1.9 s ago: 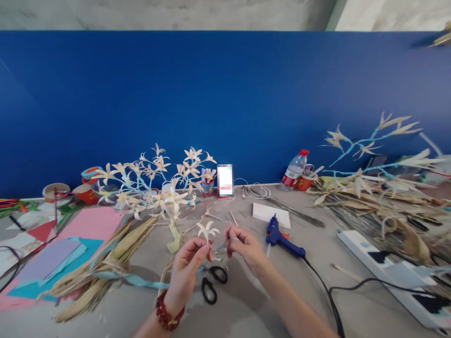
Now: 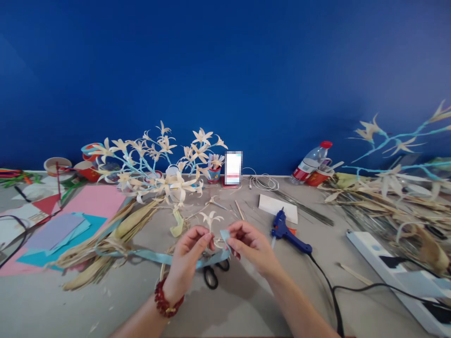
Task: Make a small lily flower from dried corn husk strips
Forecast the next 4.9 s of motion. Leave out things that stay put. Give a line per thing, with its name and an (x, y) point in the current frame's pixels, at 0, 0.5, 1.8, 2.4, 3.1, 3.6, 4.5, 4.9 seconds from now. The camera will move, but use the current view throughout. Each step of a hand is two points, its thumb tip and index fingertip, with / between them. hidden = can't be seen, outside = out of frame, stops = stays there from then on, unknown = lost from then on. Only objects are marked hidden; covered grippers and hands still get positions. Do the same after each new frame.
small corn husk lily flower: (210, 220) (218, 228) (221, 232) stops
left hand: (209, 234)/(211, 238) (218, 241)/(218, 247) (220, 245)/(220, 251) (219, 247)/(220, 255) stops
right hand: (229, 238)/(227, 236) (224, 235)/(228, 239) stops

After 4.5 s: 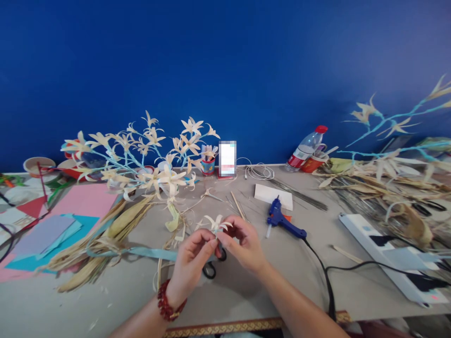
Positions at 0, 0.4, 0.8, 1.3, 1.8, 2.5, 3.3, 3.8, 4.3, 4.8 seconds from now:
left hand: (215, 239)/(215, 246) (216, 241)/(217, 248) (216, 241)/(218, 246) (211, 238)/(212, 243) (211, 240)/(214, 245) (212, 243)/(215, 245) (212, 238)/(214, 242) (216, 243)/(218, 247) (218, 244)/(218, 248) (216, 241)/(216, 237)

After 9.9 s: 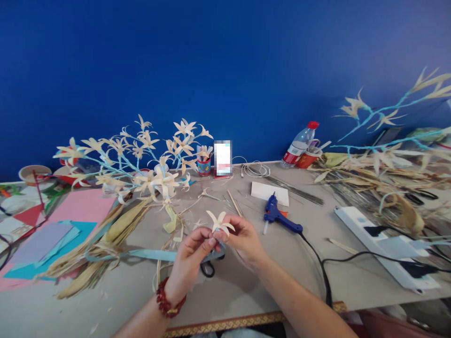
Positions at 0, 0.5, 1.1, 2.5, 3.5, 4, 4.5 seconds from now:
small corn husk lily flower: (218, 224) (216, 224) (216, 224) (217, 218) (216, 224) (211, 225) (209, 231)
left hand: (214, 239)/(215, 239) (213, 239)/(212, 241) (214, 240)/(213, 242) (215, 238)/(215, 240) (216, 246)/(215, 248) (206, 231)/(206, 228) (208, 238)/(209, 232)
right hand: (217, 235)/(222, 236) (216, 235)/(219, 235) (216, 237)/(220, 237) (216, 229)/(223, 229) (217, 239)/(223, 237) (211, 239)/(220, 243) (210, 245)/(217, 244)

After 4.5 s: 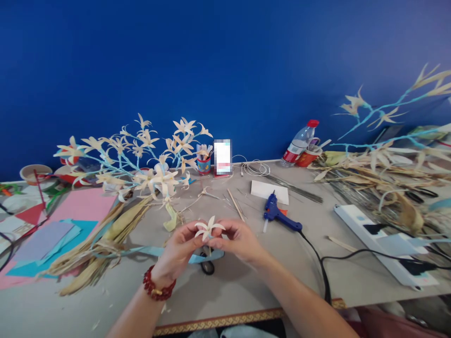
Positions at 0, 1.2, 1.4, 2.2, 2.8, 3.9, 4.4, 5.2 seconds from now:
small corn husk lily flower: (209, 229) (205, 228) (205, 227) (205, 225) (203, 227) (202, 223) stops

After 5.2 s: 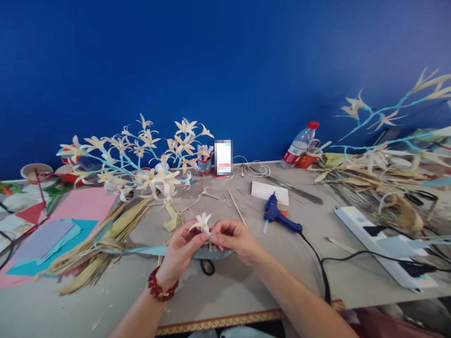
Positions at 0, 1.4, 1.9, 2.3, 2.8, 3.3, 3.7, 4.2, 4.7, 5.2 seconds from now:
right hand: (210, 237)/(214, 240) (209, 236)/(217, 242) (208, 235)/(216, 239) (207, 238)/(211, 239) (214, 237)/(208, 246) (215, 248)/(213, 249) (214, 242)/(213, 247) (212, 240)/(217, 239) (210, 239)/(213, 242) (210, 236)/(213, 240)

